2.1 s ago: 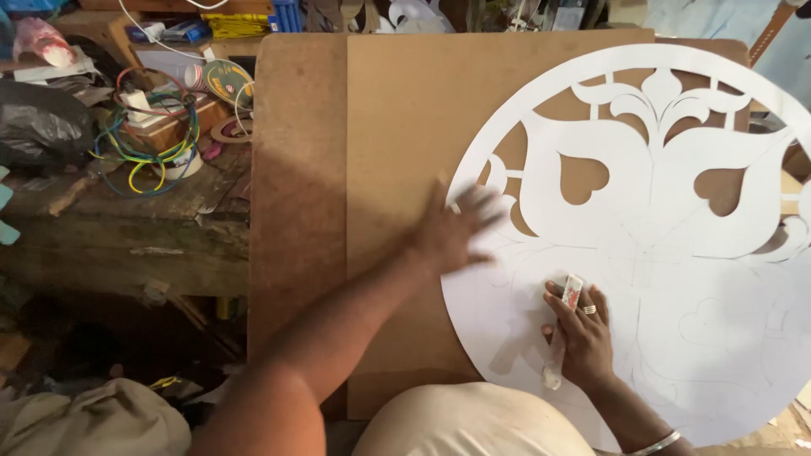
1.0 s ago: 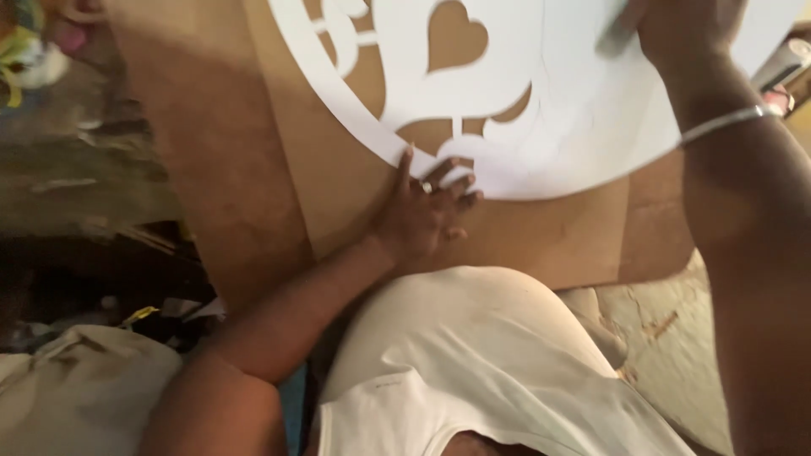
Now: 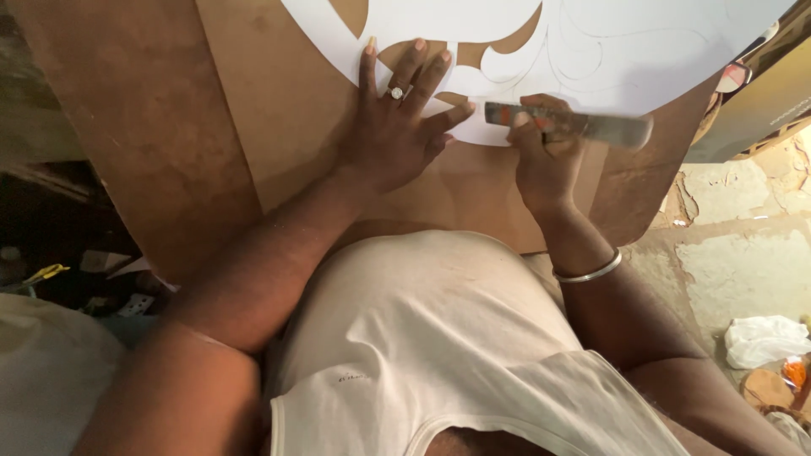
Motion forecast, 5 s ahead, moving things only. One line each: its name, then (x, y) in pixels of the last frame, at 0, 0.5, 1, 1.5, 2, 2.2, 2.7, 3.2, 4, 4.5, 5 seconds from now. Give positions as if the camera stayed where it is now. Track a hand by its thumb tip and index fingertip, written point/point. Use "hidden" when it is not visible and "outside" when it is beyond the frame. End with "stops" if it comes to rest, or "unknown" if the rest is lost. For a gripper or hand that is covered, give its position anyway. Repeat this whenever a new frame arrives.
metal craft knife with orange mark: (568, 123) (566, 134) (563, 95) (557, 94) (558, 93) (557, 92) (555, 74) (549, 81) (558, 88) (552, 92) (547, 78)
left hand: (453, 138)/(466, 102) (455, 139)/(460, 107) (452, 139)/(456, 105) (451, 138)/(455, 100) (453, 138)/(455, 91) (452, 137)/(455, 91) (448, 133)/(453, 91) (449, 132)/(447, 95) (450, 131)/(452, 89) stops
right hand: (521, 117)/(524, 106) (509, 120)/(510, 111) (503, 92)/(499, 102) (498, 93)/(492, 104) (500, 92)/(494, 103) (500, 91)/(495, 101) (499, 90)/(492, 105) (495, 97)/(491, 101) (499, 92)/(494, 100) (493, 91)/(488, 101) (491, 94)/(490, 102)

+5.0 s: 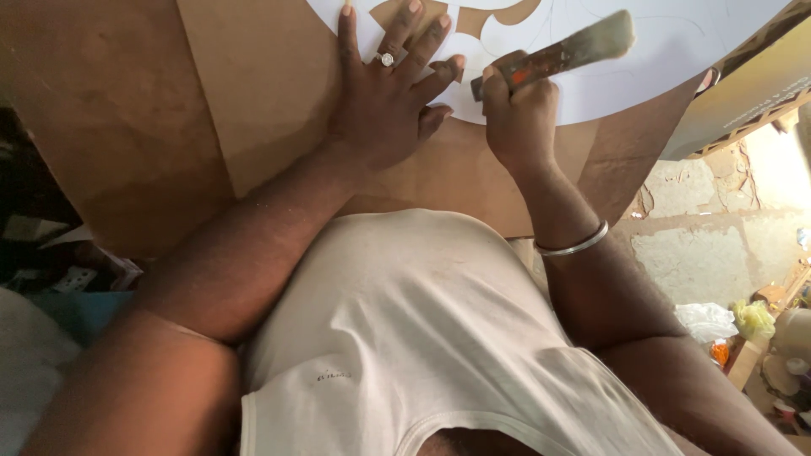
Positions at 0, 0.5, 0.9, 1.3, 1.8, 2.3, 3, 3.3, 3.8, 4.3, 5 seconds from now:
round white paper stencil with floral cutouts: (551, 23) (551, 23) outside outside outside outside outside stops
metal craft knife with orange mark: (554, 58) (543, 74) (620, 129) (592, 125) (585, 130) (578, 132) (563, 139) stops
left hand: (451, 110)/(453, 62) (443, 110)/(455, 61) (408, 126)/(424, 85) (408, 148)/(425, 98) (399, 147)/(412, 101) (394, 149)/(407, 103) (384, 151)/(388, 106) stops
right hand: (494, 72)/(491, 80) (482, 80)/(486, 82) (572, 103)/(570, 97) (549, 102)/(545, 92) (539, 107)/(534, 96) (532, 109)/(527, 99) (516, 120)/(510, 108) stops

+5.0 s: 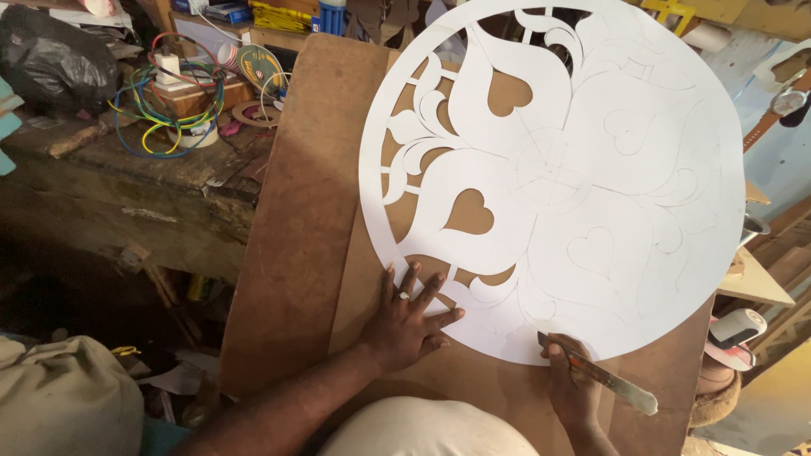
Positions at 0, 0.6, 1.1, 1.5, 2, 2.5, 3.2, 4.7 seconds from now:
metal craft knife with orange mark: (597, 371) (599, 372) (598, 374) (582, 368) (618, 372) (593, 344) (585, 337) (576, 325)
left hand: (449, 345)/(458, 313) (450, 345)/(460, 311) (448, 345)/(460, 313) (460, 334)/(466, 296) (481, 337)/(489, 297) stops
right hand: (554, 348)/(550, 338) (556, 348)/(552, 338) (555, 350)/(552, 340) (537, 343)/(531, 337) (569, 344)/(566, 336) (547, 329)/(538, 336) (543, 326)/(536, 331) (538, 330)/(531, 337)

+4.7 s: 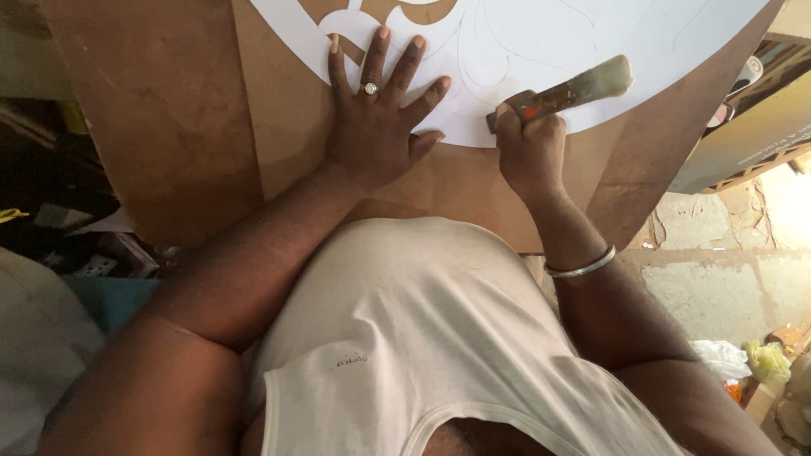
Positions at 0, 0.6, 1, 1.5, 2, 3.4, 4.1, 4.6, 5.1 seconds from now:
metal craft knife with orange mark: (560, 98) (579, 121) (575, 126) (574, 124) (576, 105) (575, 149) (568, 153) stops
left hand: (442, 137)/(443, 84) (439, 138)/(444, 81) (440, 140)/(444, 83) (444, 140)/(444, 85) (441, 140)/(444, 89) (465, 167)/(486, 117) (466, 175)/(488, 128) (471, 173)/(483, 109) (433, 155)/(436, 106)
right hand: (511, 112)/(501, 123) (515, 115)/(507, 122) (521, 114)/(512, 124) (520, 114)/(511, 128) (524, 109)/(514, 116) (520, 138)/(514, 133) (515, 142)/(509, 134) stops

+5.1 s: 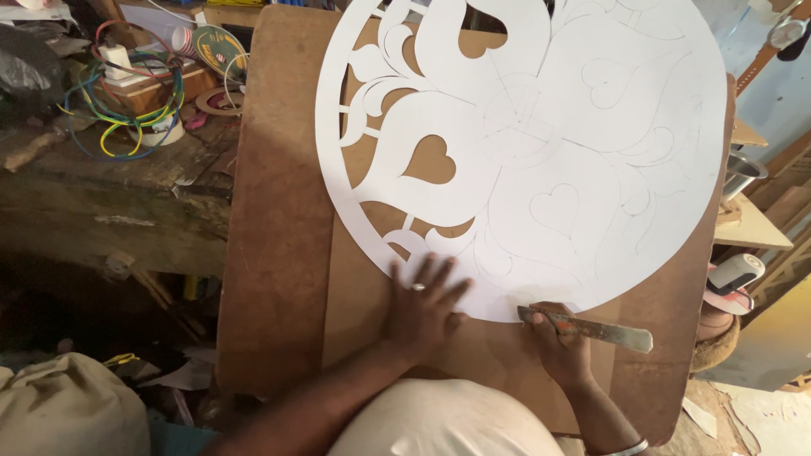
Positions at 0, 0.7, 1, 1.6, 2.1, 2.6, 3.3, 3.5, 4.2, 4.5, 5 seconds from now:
round white paper stencil with floral cutouts: (522, 120) (563, 179) (615, 228) (643, 265) (639, 275) stops
metal craft knife with orange mark: (585, 327) (589, 333) (568, 355) (558, 353) (551, 265) (548, 246) (542, 233) (541, 234) (540, 236) (539, 237) (535, 242)
left hand: (467, 320)/(468, 284) (432, 302)/(426, 258) (446, 291)/(455, 252) (470, 278)/(481, 246) (472, 297)/(473, 249) stops
right hand: (537, 315)/(533, 308) (535, 319)/(534, 313) (515, 344)/(514, 338) (510, 344)/(508, 342) (506, 263)/(500, 273) (505, 249)/(499, 258) (501, 244)/(498, 254) (499, 244)/(497, 251) (500, 248)/(496, 253) (498, 250)/(495, 255) (495, 252)/(493, 260)

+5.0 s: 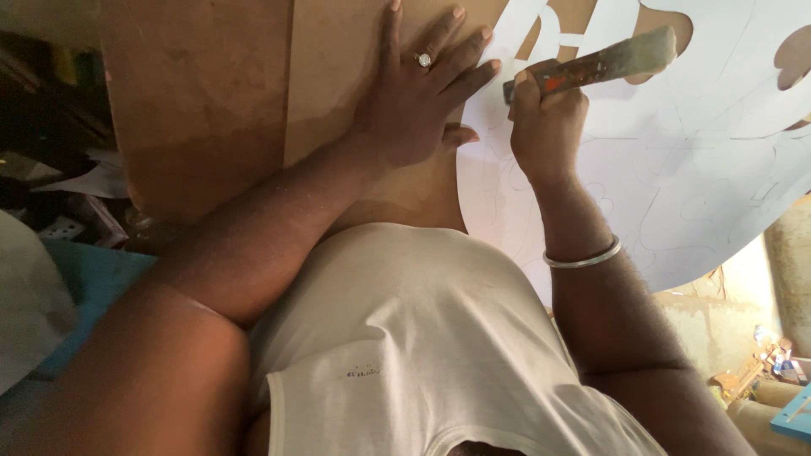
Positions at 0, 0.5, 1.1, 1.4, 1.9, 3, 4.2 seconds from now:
metal craft knife with orange mark: (589, 70) (586, 75) (577, 88) (573, 96) (567, 106) (604, 95) (612, 82)
left hand: (473, 140)/(497, 62) (475, 138)/(495, 63) (474, 141)/(495, 62) (474, 140)/(493, 62) (473, 140)/(489, 64) (468, 144)/(491, 92) (470, 144)/(492, 91)
right hand: (528, 77)/(517, 88) (525, 84)/(516, 93) (520, 98)/(510, 106) (516, 105)/(508, 115) (512, 115)/(502, 126) (537, 94)/(529, 100) (547, 77)/(537, 86)

